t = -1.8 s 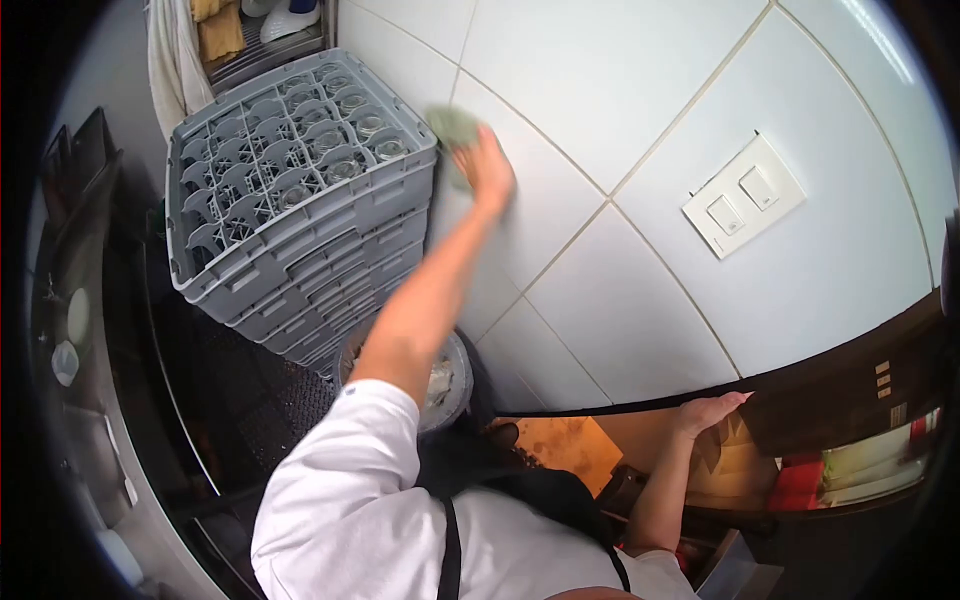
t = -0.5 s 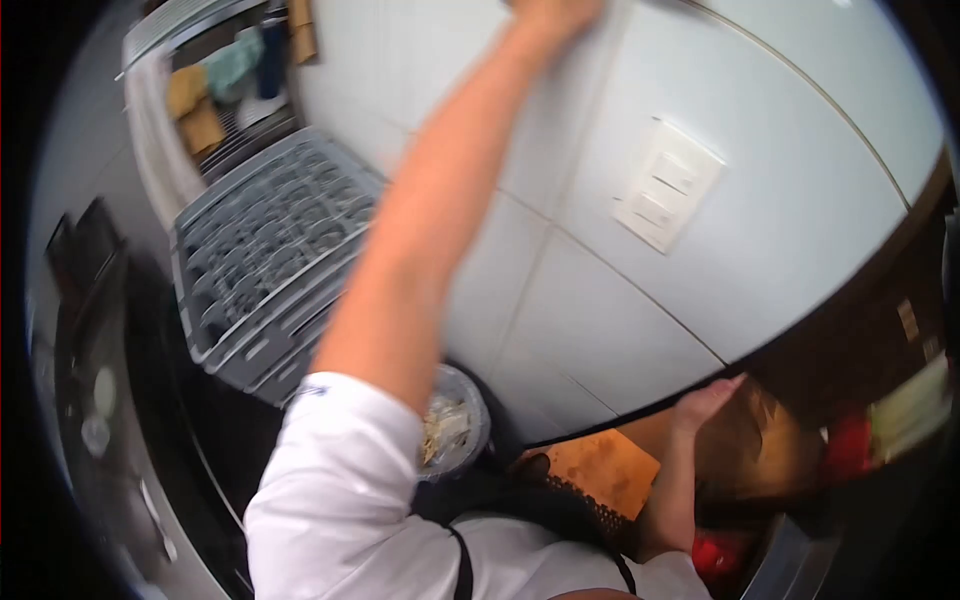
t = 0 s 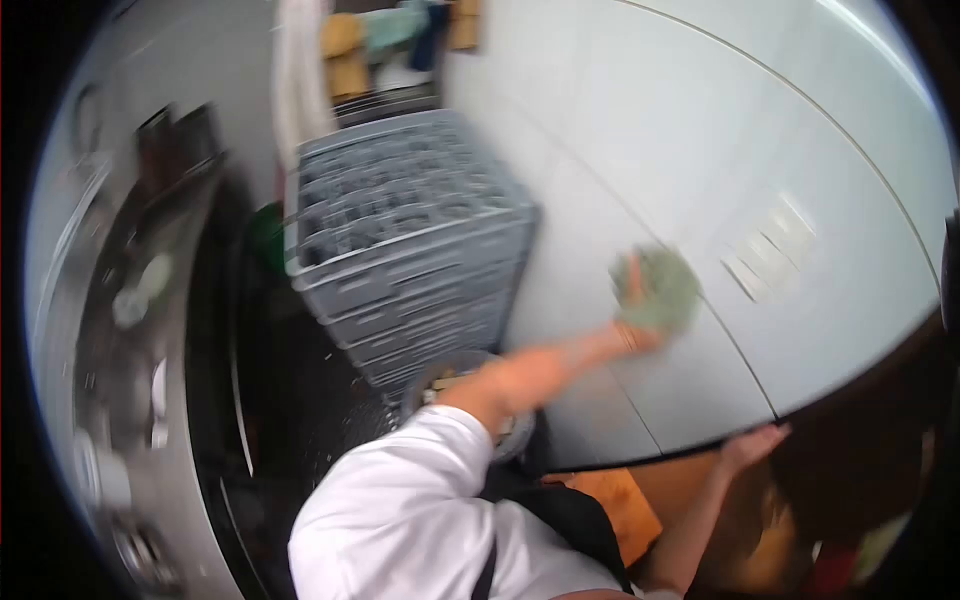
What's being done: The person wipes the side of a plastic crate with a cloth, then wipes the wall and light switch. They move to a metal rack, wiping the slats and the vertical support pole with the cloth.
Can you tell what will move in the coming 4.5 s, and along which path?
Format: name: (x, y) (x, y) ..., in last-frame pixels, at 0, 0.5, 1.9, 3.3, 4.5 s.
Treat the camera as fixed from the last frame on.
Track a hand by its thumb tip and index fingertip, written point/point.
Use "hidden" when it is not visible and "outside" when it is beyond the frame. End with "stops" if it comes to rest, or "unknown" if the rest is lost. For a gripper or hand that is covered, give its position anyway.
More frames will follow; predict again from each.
pale green cloth: (657, 289) hidden hidden (911, 364) outside

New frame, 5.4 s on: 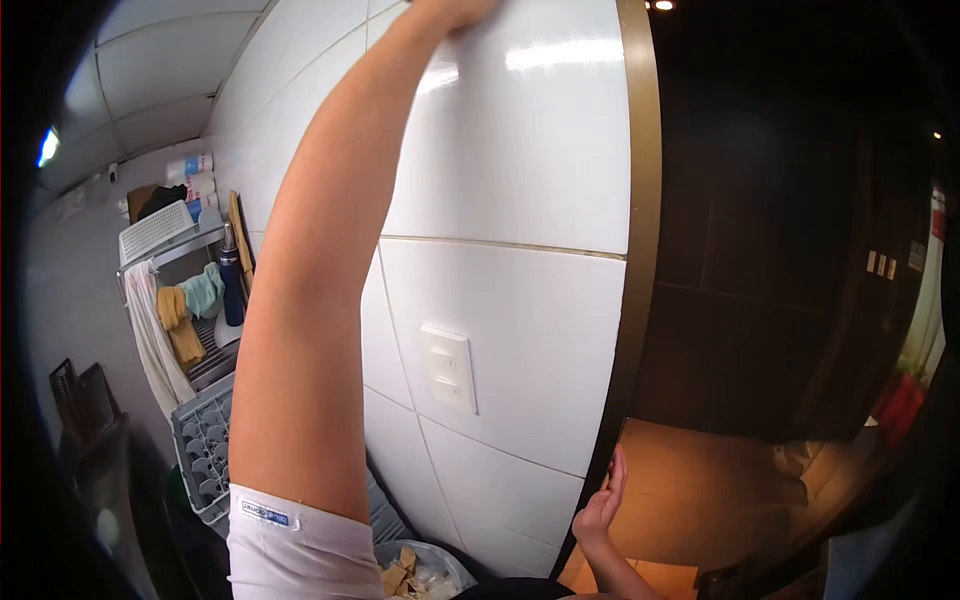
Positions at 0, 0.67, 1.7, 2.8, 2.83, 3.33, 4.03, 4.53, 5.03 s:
pale green cloth: hidden (281, 292) hidden (580, 243) (590, 242) (512, 522) (638, 519) (548, 489) (542, 482)
left hand: outside (274, 260)/(276, 250) unknown

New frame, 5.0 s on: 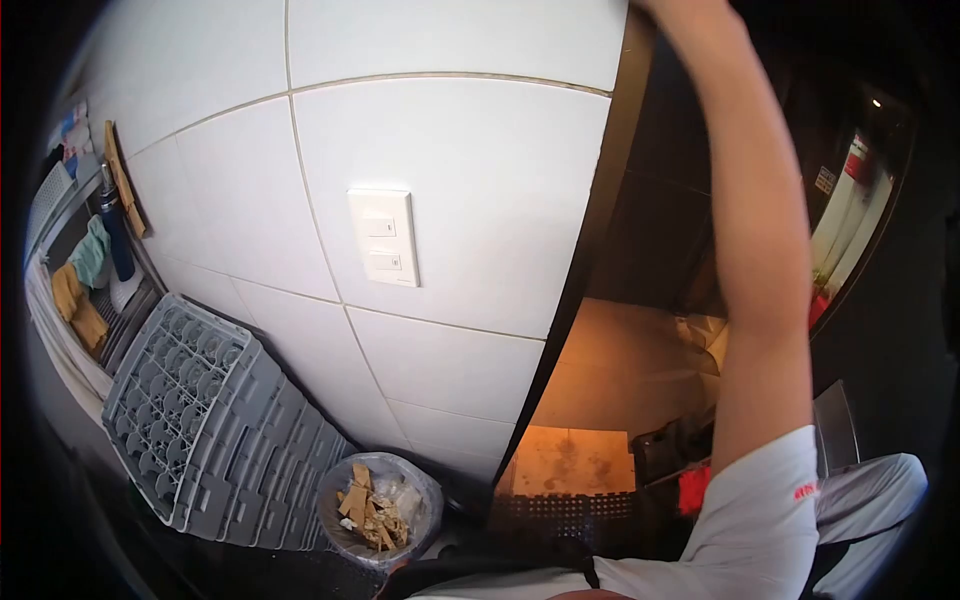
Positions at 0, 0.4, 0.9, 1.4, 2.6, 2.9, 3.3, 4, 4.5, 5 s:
pale green cloth: (502, 353) (498, 347) (463, 95) (472, 139) (274, 199) outside (212, 197) hidden hidden (417, 574)
left hand: (427, 559)/(415, 556) (426, 556)/(418, 555) (425, 562)/(416, 562) (416, 564)/(409, 564) (400, 568)/(395, 571) (393, 563)/(390, 565) outside outside outside outside
right hand: outside (518, 350)/(512, 334) (496, 129)/(453, 101) (516, 137)/(467, 107) (282, 179)/(260, 176) outside (222, 193)/(203, 168) (432, 473)/(432, 469) (485, 554)/(498, 554) (398, 586)/(411, 573)

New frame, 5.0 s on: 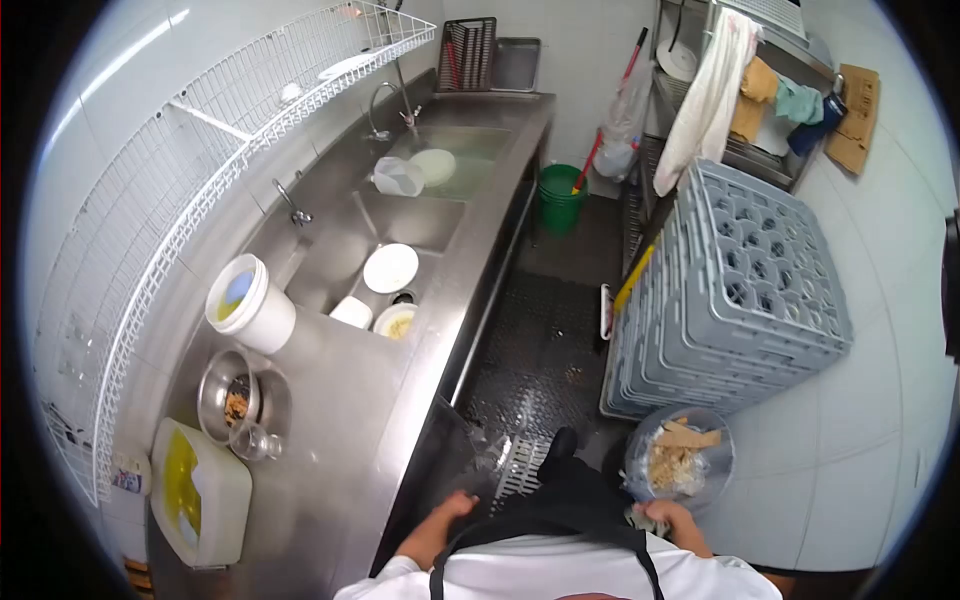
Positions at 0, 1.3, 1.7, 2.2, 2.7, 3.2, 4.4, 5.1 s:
pale green cloth: (648, 519) hidden (635, 175) (630, 152) (651, 76) (683, 93) (735, 110) (747, 114)
left hand: (481, 496)/(469, 493) (606, 231)/(605, 231) (621, 166)/(622, 176) (636, 125)/(636, 131) (657, 79)/(658, 75) (674, 76)/(681, 70) stops
right hand: (635, 504)/(641, 510) (636, 346)/(636, 352) (642, 171)/(641, 174) (637, 149)/(635, 153) (647, 79)/(652, 75) (685, 95)/(691, 93) (730, 113)/(734, 116) (743, 119)/(747, 119)

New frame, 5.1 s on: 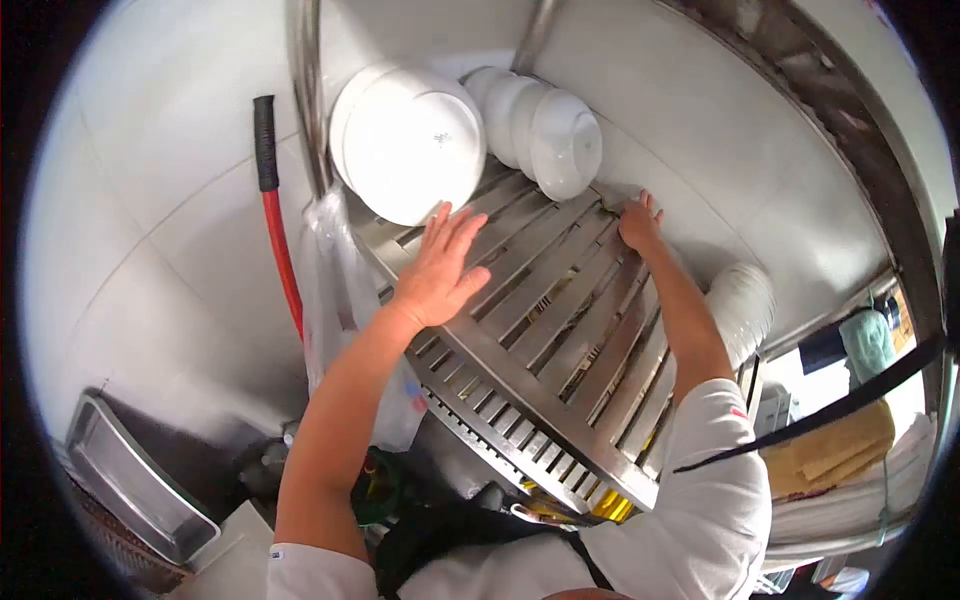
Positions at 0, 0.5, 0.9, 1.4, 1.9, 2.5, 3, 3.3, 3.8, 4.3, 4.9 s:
pale green cloth: (621, 198) (493, 310) (595, 305) (520, 266) (522, 313) (627, 330) (618, 318) (655, 251) (553, 371) (744, 422) (649, 428)
right hand: (620, 220)/(620, 207) (520, 321)/(507, 294) (603, 278)/(601, 257) (533, 287)/(517, 262) (486, 329)/(474, 308) (619, 357)/(618, 348) (619, 329)/(614, 314) (650, 255)/(648, 248) (557, 408)/(550, 390) (727, 429)/(744, 412) (657, 458)/(658, 438)

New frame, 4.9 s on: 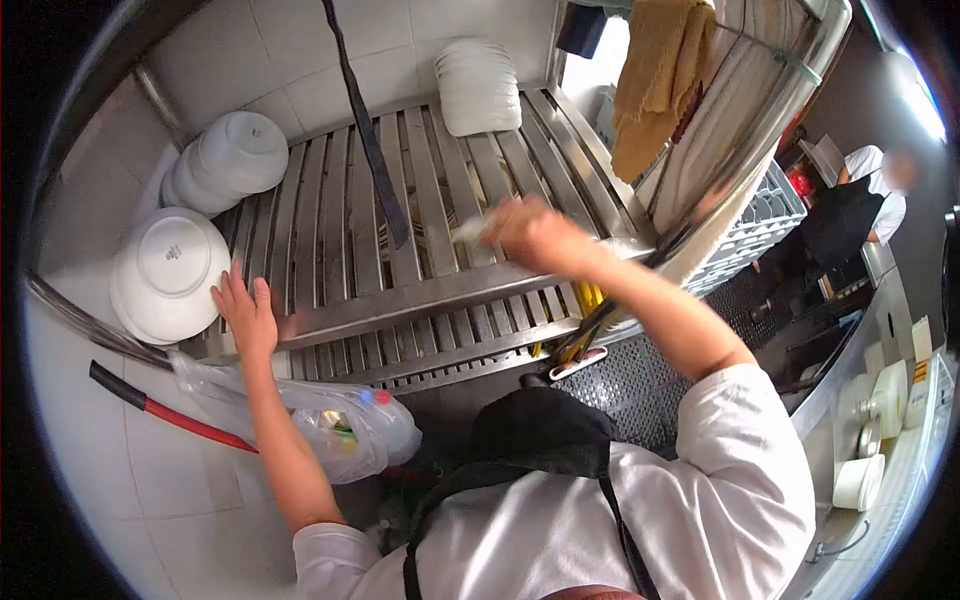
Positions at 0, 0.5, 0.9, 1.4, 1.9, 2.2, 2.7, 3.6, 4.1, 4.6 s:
pale green cloth: (477, 229) (407, 298) (528, 261) (418, 284) (475, 264) (481, 261) (381, 295) (407, 293) (341, 308) (343, 251)
left hand: (259, 280)/(235, 263) (256, 277)/(239, 258) (259, 280)/(238, 262) (256, 280)/(236, 257) (263, 282)/(242, 259) (492, 281)/(465, 221) (408, 325)/(401, 290) (423, 316)/(412, 288) (330, 313)/(310, 291) (337, 230)/(331, 215)
right hand: (514, 240)/(494, 227) (431, 282)/(401, 264) (563, 283)/(545, 265) (432, 323)/(414, 309) (506, 229)/(510, 193) (627, 276)/(629, 262) (617, 236)/(600, 209) (653, 233)/(613, 218) (635, 235)/(599, 217) (597, 239)/(582, 217)

